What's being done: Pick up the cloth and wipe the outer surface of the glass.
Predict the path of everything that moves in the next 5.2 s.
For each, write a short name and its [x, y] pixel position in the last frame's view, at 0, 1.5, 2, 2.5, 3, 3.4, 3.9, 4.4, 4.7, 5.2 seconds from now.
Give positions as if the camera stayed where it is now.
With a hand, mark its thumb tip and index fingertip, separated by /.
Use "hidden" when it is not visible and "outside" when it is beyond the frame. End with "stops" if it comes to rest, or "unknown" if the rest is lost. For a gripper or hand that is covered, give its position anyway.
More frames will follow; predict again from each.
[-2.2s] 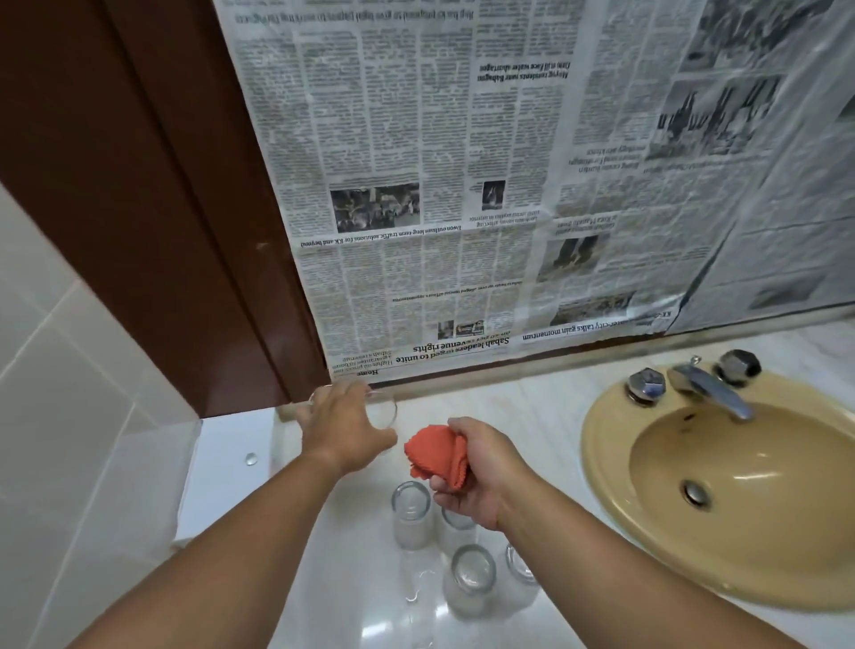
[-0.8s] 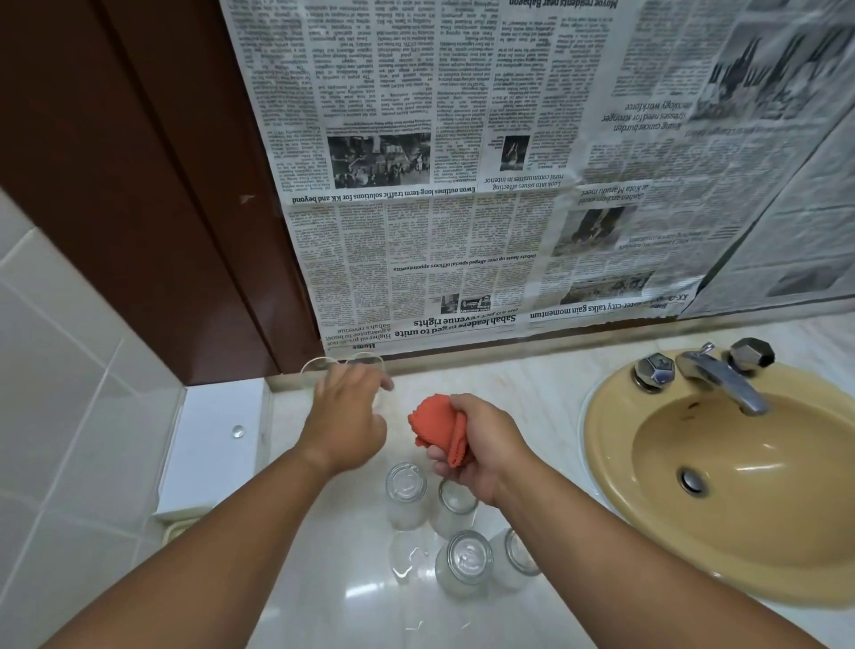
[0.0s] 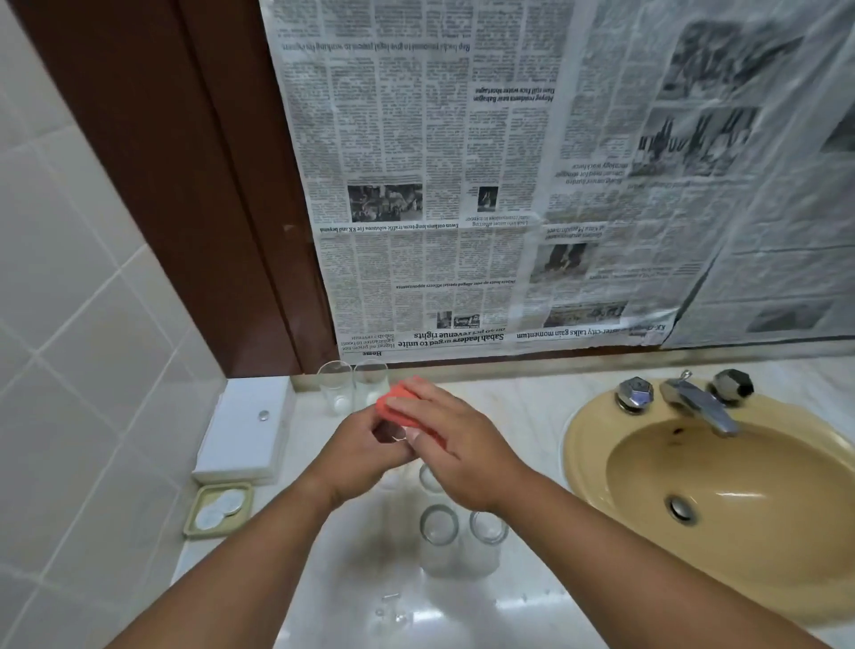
orange-red cloth: [399, 405] outside outside outside outside outside outside [834, 121] outside outside
clear drinking glass: [391, 439] [741, 181] [752, 191] [729, 171] [723, 180] [721, 189] [736, 184] [706, 164] [743, 168] [735, 168]
left hand: [421, 448]/[417, 429] outside/[703, 151] [845, 105]/[736, 155] outside/[667, 119] [786, 147]/[702, 154] [792, 153]/[700, 151] outside/[712, 133] outside/[660, 101] outside/[695, 103] outside/[712, 117]
right hand: [417, 423]/[391, 393] outside outside outside outside outside outside outside/[852, 52] outside outside

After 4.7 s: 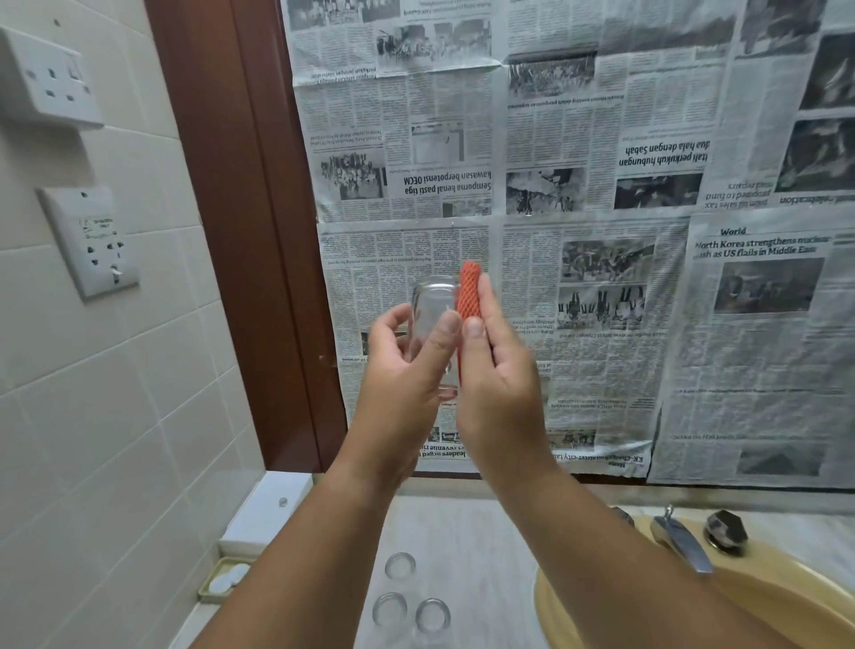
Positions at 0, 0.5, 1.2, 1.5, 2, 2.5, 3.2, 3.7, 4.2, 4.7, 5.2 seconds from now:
orange-red cloth: [469, 296] [465, 317] [455, 317] [464, 289] [419, 286] [422, 296] [425, 420] [433, 360] [434, 375] [444, 415] [439, 429]
clear drinking glass: [434, 335] [434, 335] [419, 331] [431, 338] [432, 360] [426, 375] [417, 387] [396, 372] [432, 387] [449, 407] [445, 418]
left hand: [452, 311]/[430, 309] [442, 317]/[434, 315] [431, 311]/[415, 310] [431, 314]/[447, 330] [399, 302]/[452, 324] [397, 305]/[451, 322] [416, 346]/[437, 371] [386, 340]/[412, 361] [411, 338]/[435, 363] [419, 348]/[411, 371] [402, 353]/[408, 392]
right hand: [472, 320]/[483, 274] [469, 343]/[480, 292] [456, 344]/[469, 293] [466, 317]/[478, 270] [442, 300]/[412, 285] [437, 325]/[409, 303] [439, 381]/[404, 407] [426, 381]/[419, 362] [418, 385]/[459, 349] [422, 378]/[420, 408] [412, 393]/[426, 436]

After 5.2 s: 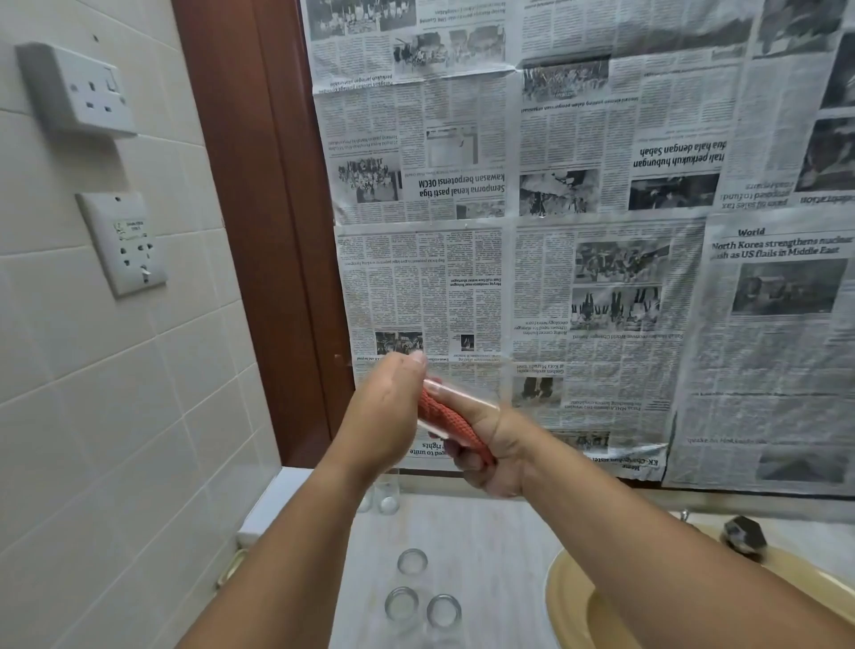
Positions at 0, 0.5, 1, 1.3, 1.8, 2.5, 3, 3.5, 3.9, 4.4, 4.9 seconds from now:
orange-red cloth: [452, 423] [420, 394] [368, 390] [346, 401] [328, 395] [333, 383] [345, 373] [350, 370] [334, 377] [408, 367] [312, 354]
clear drinking glass: [457, 412] [426, 399] [367, 403] [345, 403] [337, 394] [334, 396] [349, 388] [350, 386] [338, 391] [325, 368] [312, 372]
left hand: [416, 349]/[422, 387] [383, 344]/[400, 394] [336, 351]/[352, 394] [314, 354]/[340, 387] [300, 351]/[330, 384] [310, 339]/[331, 395] [322, 339]/[337, 381] [324, 339]/[335, 379] [319, 338]/[348, 391] [307, 356]/[324, 372] [305, 331]/[343, 345]
right hand: [425, 388]/[438, 430] [395, 381]/[421, 394] [351, 395]/[380, 397] [335, 394]/[356, 405] [306, 377]/[335, 397] [321, 385]/[359, 381] [329, 378]/[368, 376] [330, 376]/[365, 378] [325, 379]/[366, 380] [412, 345]/[404, 356] [312, 383]/[318, 346]

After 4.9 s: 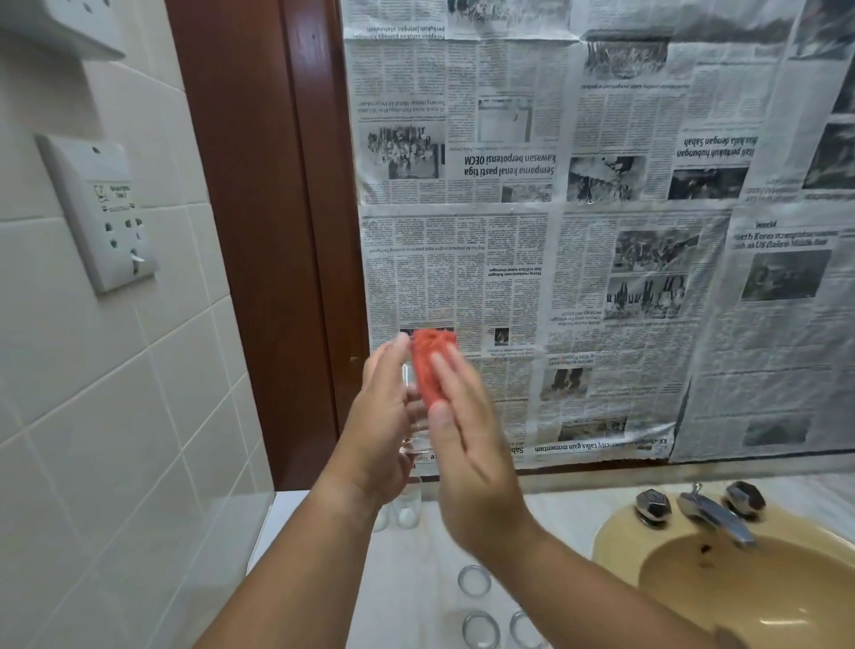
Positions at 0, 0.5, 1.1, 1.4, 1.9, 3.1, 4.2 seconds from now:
orange-red cloth: [430, 363] [417, 375] [453, 317] [466, 318] [464, 336] [459, 351] [457, 342]
clear drinking glass: [410, 384] [398, 356] [421, 369] [438, 372] [427, 354] [417, 345] [418, 339]
left hand: [413, 334]/[433, 349] [362, 328]/[412, 336] [426, 320]/[416, 320] [423, 321]/[443, 338] [435, 311]/[433, 319] [428, 309]/[418, 315] [420, 309]/[417, 314]
right hand: [441, 400]/[431, 352] [414, 421]/[408, 362] [457, 336]/[465, 289] [472, 333]/[475, 287] [468, 356]/[476, 305] [452, 376]/[460, 323] [451, 366]/[458, 313]

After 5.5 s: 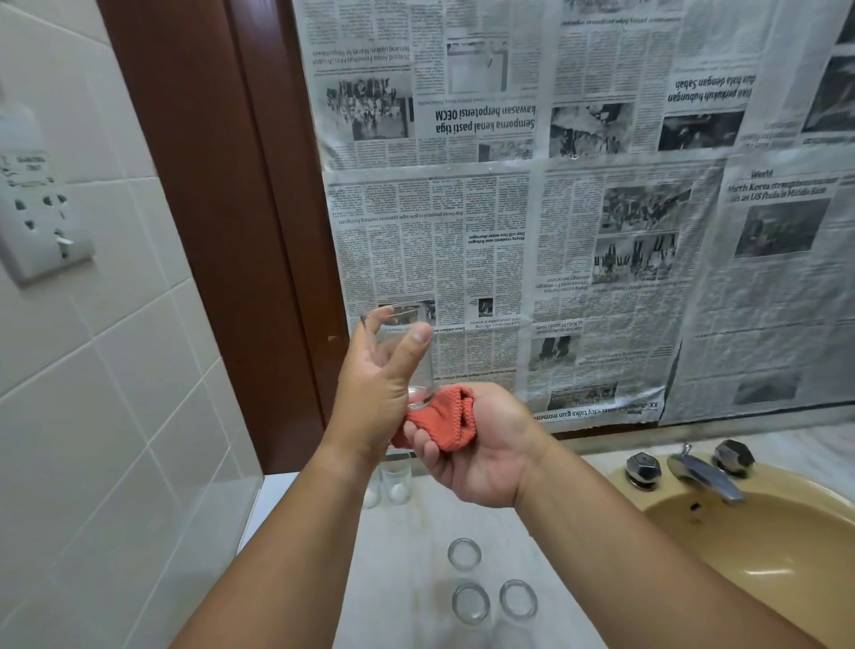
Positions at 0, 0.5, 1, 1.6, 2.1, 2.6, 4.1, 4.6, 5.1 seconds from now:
orange-red cloth: [442, 418] [423, 350] [481, 417] [492, 496] [476, 491] [477, 490] [481, 495] [497, 495] [472, 418]
clear drinking glass: [405, 356] [430, 381] [448, 398] [444, 475] [428, 467] [429, 461] [429, 476] stops
clear drinking glass: [464, 561] [464, 561] [464, 561] [464, 561] [464, 561] [464, 561] [464, 561] [446, 532] [454, 462]
left hand: [427, 326]/[407, 312] [391, 340]/[456, 354] [441, 371]/[434, 386] [459, 476]/[441, 450] [442, 468]/[425, 447] [434, 469]/[428, 448] [429, 534]/[446, 517] [456, 550]/[449, 527] [471, 459]/[469, 448]
right hand: [426, 397]/[401, 413] [425, 382]/[407, 361] [489, 398]/[485, 388] [491, 492]/[497, 480] [473, 481]/[477, 476] [476, 479]/[477, 474] [480, 480]/[473, 477] [490, 474]/[483, 462] [484, 394]/[455, 386]

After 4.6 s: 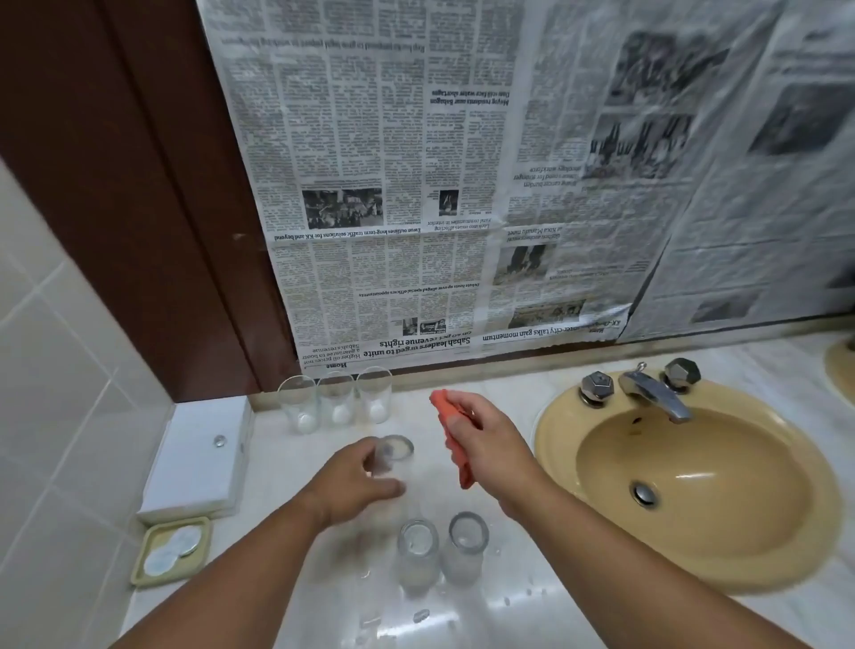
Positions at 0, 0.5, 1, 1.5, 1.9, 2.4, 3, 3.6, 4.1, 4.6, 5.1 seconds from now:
orange-red cloth: [453, 435] [429, 358] [490, 202] [610, 180] [696, 156] [798, 96] [846, 54] [803, 38] [803, 6] [784, 103] [789, 54]
clear drinking glass: [393, 468] [404, 415] [433, 295] [521, 223] [587, 190] [650, 176] [716, 136] [681, 157] [688, 134] [653, 132] [654, 172]
left hand: [404, 490]/[397, 462] [427, 413]/[424, 396] [447, 249]/[473, 252] [557, 143]/[516, 167] [677, 68]/[564, 124] [714, 93]/[642, 130] outside/[704, 72] [757, 86]/[670, 112] [833, 25]/[660, 81] [753, 26]/[632, 78] [709, 114]/[632, 150]
right hand: [447, 412]/[438, 398] [448, 327]/[408, 314] [498, 231]/[494, 156] [620, 216]/[619, 119] [706, 185]/[710, 69] [817, 132]/[809, 4] outside [840, 64]/outside [850, 42]/outside [806, 130]/outside [839, 65]/outside

